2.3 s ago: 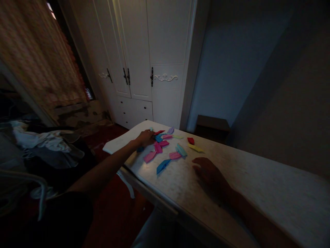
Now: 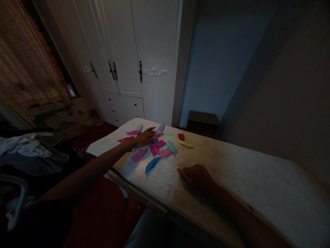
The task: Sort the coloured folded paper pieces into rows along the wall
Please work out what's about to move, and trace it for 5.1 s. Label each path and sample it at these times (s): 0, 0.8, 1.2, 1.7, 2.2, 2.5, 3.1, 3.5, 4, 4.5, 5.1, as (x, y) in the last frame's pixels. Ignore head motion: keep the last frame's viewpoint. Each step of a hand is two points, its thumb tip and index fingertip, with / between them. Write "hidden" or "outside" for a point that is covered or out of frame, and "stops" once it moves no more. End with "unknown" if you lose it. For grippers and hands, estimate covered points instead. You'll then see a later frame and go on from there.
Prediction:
long blue folded paper: (153, 165) (153, 165) (153, 165) (153, 165) (158, 162) (155, 163) (152, 162) (148, 161) (145, 163) stops
pink folded paper: (164, 153) (164, 153) (164, 153) (164, 153) (164, 153) (168, 159) stops
left hand: (156, 138)/(158, 135) (155, 134)/(153, 132) (159, 135)/(159, 135) (160, 142)/(160, 135) (164, 167)/(168, 157) (163, 166)/(168, 159) (151, 164)/(156, 156) (146, 165)/(148, 155) (145, 159)/(146, 150) (152, 161)/(157, 153) (146, 149)/(152, 147)
right hand: (179, 170)/(186, 181) (179, 172)/(186, 181) (179, 171)/(186, 181) (179, 170)/(186, 180) (180, 169)/(186, 179) (181, 169)/(184, 175) (180, 163)/(179, 157) (180, 161)/(180, 154) (181, 160)/(180, 155) (183, 162)/(180, 156) (183, 162)/(180, 157)

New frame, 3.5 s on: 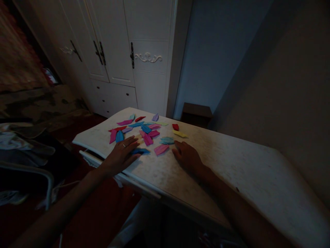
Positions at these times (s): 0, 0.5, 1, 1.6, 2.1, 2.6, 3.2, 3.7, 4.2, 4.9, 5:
left hand: (138, 155)/(141, 145) (138, 149)/(139, 140) (145, 151)/(150, 143) (139, 139)/(145, 137) (139, 138)/(142, 140) (135, 132)/(140, 133) (144, 139)/(149, 135) (148, 144)/(150, 140) (146, 143)/(151, 139) (160, 159)/(168, 146) (168, 167)/(174, 159)
right hand: (174, 150)/(174, 144) (175, 149)/(174, 145) (176, 151)/(174, 145) (176, 152)/(174, 147) (177, 152)/(174, 149) (177, 152)/(174, 149) (177, 152)/(174, 149) (177, 153)/(173, 150) (177, 153)/(174, 150) (179, 153)/(177, 151) (182, 154)/(182, 153)

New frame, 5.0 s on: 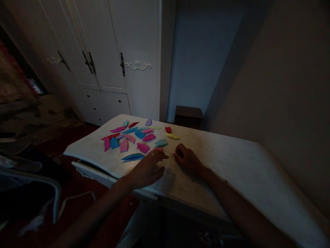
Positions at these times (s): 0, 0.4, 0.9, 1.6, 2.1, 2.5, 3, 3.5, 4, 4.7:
yellow folded paper: (173, 136) (173, 136) (173, 136) (173, 136) (173, 136) (173, 136) (173, 136) (171, 136) (176, 141) (257, 148)
left hand: (162, 168)/(167, 160) (174, 174)/(168, 179) (178, 173)/(166, 178) (177, 165)/(168, 174) (177, 165)/(168, 174) (176, 165)/(166, 173) (175, 164)/(165, 172) (175, 164)/(165, 173) (176, 166)/(165, 173) (174, 163)/(162, 168)
right hand: (175, 154)/(176, 154) (206, 152)/(216, 161) (200, 151)/(211, 166) (197, 157)/(206, 170) (197, 159)/(203, 170) (196, 157)/(202, 168) (180, 142)/(183, 140) (169, 138)/(175, 135) (178, 143)/(178, 139) (259, 155)/(263, 155)

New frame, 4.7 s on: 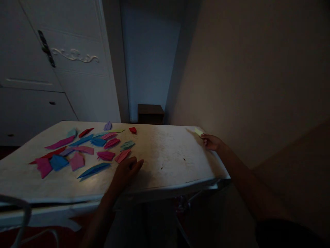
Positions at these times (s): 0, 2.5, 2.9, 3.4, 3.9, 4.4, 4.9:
right hand: (200, 136)/(201, 135) (192, 130)/(194, 127) (193, 134)/(193, 130) (171, 150)/(172, 147) (169, 152)/(170, 150) (170, 152)/(171, 150) (169, 153)/(168, 152)

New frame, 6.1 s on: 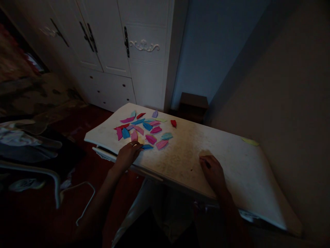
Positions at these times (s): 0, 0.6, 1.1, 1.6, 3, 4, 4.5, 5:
long blue folded paper: (146, 147) (198, 142) (229, 135) (232, 136) (235, 135) (237, 136) (231, 135) (231, 135)
left hand: (141, 150)/(143, 146) (191, 140)/(194, 141) (227, 135)/(227, 134) (230, 132)/(227, 132) (235, 137)/(234, 134) (236, 136)/(237, 132) (228, 153)/(231, 152) (187, 162)/(190, 162)
right hand: (201, 160)/(198, 159) (224, 169)/(220, 166) (240, 173)/(236, 170) (240, 172)/(235, 169) (239, 171)/(235, 170) (237, 172)/(233, 172) (238, 173)/(233, 172) (235, 177)/(231, 174)

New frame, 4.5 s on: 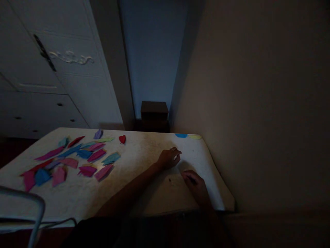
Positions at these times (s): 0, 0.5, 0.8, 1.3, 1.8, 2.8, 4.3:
light green folded paper: (106, 139) (106, 139) (106, 139) (106, 139) (106, 141) (141, 137) hidden
left hand: (177, 156)/(181, 154) (135, 185)/(139, 183) (103, 195)/(106, 199) (92, 195)/(92, 204) (93, 196)/(91, 205) (94, 193)/(94, 200) (98, 188)/(99, 194)
right hand: (184, 175)/(181, 176) (182, 181)/(181, 177) (171, 179)/(171, 175) (98, 168)/(99, 164) (109, 142)/(106, 139) (142, 140)/(140, 137) (163, 140)/(166, 135)

